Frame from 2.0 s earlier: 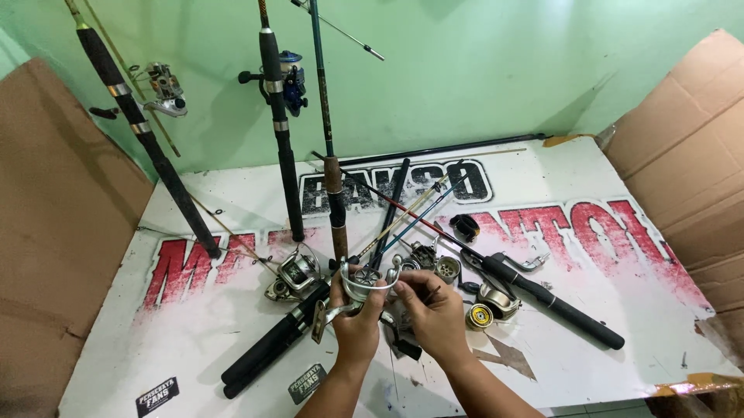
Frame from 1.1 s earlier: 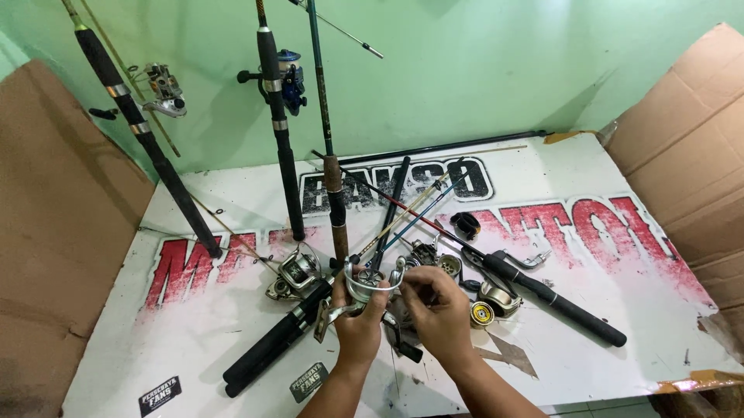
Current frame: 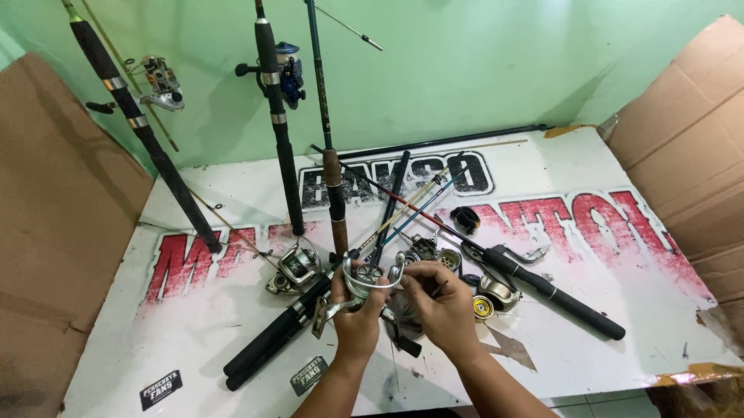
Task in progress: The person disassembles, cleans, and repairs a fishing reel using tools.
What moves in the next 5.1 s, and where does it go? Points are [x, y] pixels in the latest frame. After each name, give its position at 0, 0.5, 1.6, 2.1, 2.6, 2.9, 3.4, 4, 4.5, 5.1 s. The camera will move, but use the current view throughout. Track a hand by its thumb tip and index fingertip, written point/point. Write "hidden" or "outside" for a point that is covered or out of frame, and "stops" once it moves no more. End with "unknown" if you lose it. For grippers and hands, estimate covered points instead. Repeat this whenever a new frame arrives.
left hand: [381, 282]/[363, 265] [384, 283]/[367, 267] [377, 283]/[363, 267] [364, 279]/[363, 267] [365, 283]/[361, 269] [369, 285]/[359, 270] [375, 291]/[356, 274] [380, 295]/[358, 277] stops
right hand: [405, 282]/[406, 274] [407, 280]/[409, 275] [406, 280]/[406, 271] [401, 281]/[403, 271] [397, 285]/[398, 278] [397, 287]/[400, 279] [400, 287]/[399, 282] [402, 285]/[402, 285] stops

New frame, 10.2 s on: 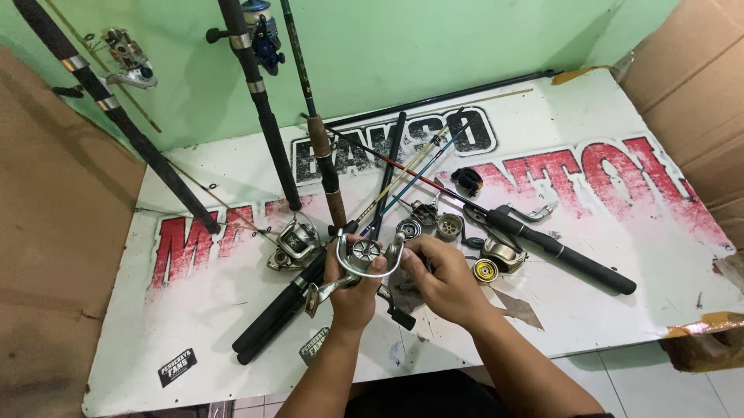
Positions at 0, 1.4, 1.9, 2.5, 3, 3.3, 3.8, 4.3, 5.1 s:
silver spinning reel without spool: [365, 260] [365, 260] [343, 253] [345, 251] [341, 255] [340, 254] [342, 252] [343, 251] [349, 254]
thin metal screwdriver: [422, 260] [423, 260] [443, 253] [418, 262] [409, 258] [408, 254] [408, 254] [411, 254] [412, 265]
left hand: [382, 260]/[361, 241] [382, 261]/[360, 240] [333, 241]/[343, 237] [335, 242]/[340, 233] [345, 246]/[336, 233] [349, 246]/[336, 234] [356, 249]/[340, 233] [356, 251]/[341, 235] [362, 252]/[346, 234]
right hand: [404, 256]/[404, 257] [403, 257]/[403, 263] [440, 228]/[432, 204] [422, 277]/[405, 236] [416, 274]/[413, 253] [419, 267]/[413, 248] [422, 268]/[418, 252] [420, 265]/[419, 253] [417, 276]/[412, 266]

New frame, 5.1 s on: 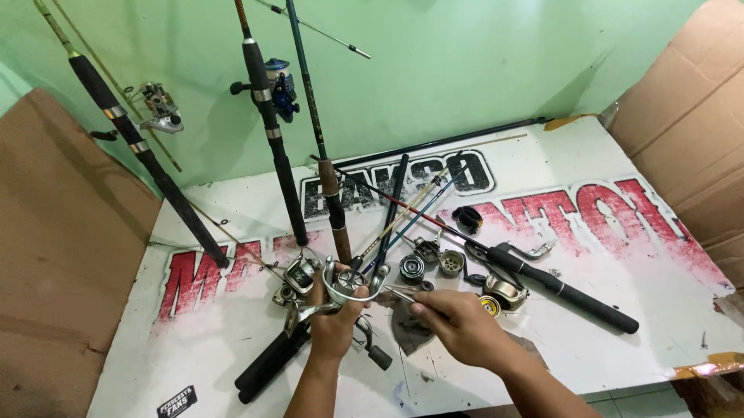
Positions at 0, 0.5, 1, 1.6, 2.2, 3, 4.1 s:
thin metal screwdriver: [412, 301] [409, 298] [409, 295] [407, 289] [404, 286] [409, 299] [407, 298]
right hand: [416, 313]/[412, 303] [412, 310]/[413, 304] [410, 308]/[408, 295] [409, 303]/[410, 290] [409, 301]/[408, 286] [405, 311]/[402, 299] [407, 303]/[402, 316]

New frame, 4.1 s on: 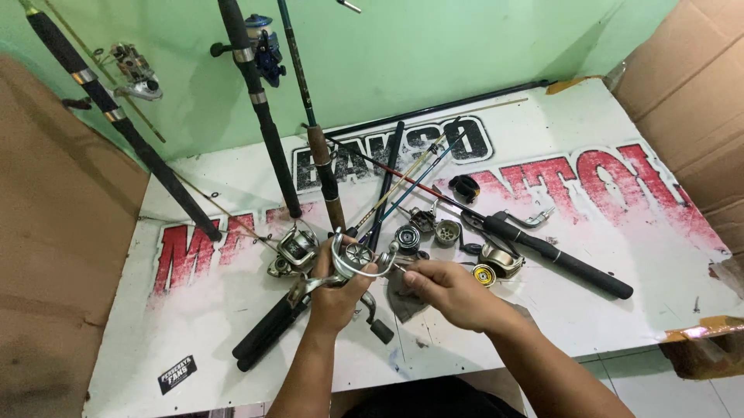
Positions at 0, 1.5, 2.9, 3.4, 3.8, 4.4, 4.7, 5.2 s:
silver spinning reel without spool: [356, 262] [367, 311] [374, 284] [373, 283] [371, 279] [370, 273] [379, 276] [377, 277]
thin metal screwdriver: [407, 272] [435, 278] [429, 261] [419, 273] [413, 282] [397, 296] [438, 253] [438, 251]
left hand: [373, 268]/[355, 247] [373, 314]/[368, 286] [371, 278]/[382, 258] [367, 275]/[377, 257] [372, 275]/[378, 256] [383, 272]/[376, 253] [388, 282]/[377, 258] [385, 283]/[382, 259]
right hand: [408, 277]/[402, 289] [413, 293]/[411, 275] [407, 271]/[405, 248] [401, 287]/[400, 272] [398, 287]/[398, 271] [392, 297]/[379, 278] [413, 257]/[415, 247] [405, 274]/[405, 265]

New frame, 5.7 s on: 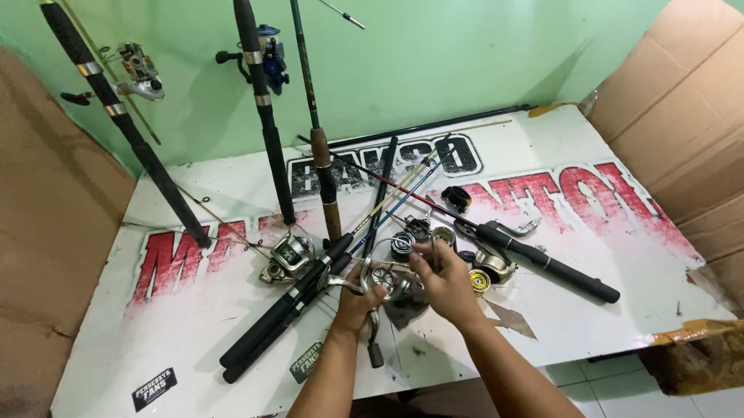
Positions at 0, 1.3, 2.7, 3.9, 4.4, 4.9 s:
silver spinning reel without spool: [381, 283] [376, 286] [372, 284] [363, 272] [386, 275] [393, 267]
thin metal screwdriver: [435, 253] hidden hidden [417, 306] [432, 279] [440, 271]
left hand: [385, 289]/[381, 270] [378, 281]/[377, 270] [373, 280]/[372, 271] [353, 261]/[350, 251] [352, 276]/[379, 257] [375, 283]/[388, 266]
right hand: [413, 258]/[413, 251] [407, 281]/[403, 276] [385, 311]/[378, 299] [385, 317]/[389, 287] [400, 284]/[403, 265] [410, 270]/[409, 257]

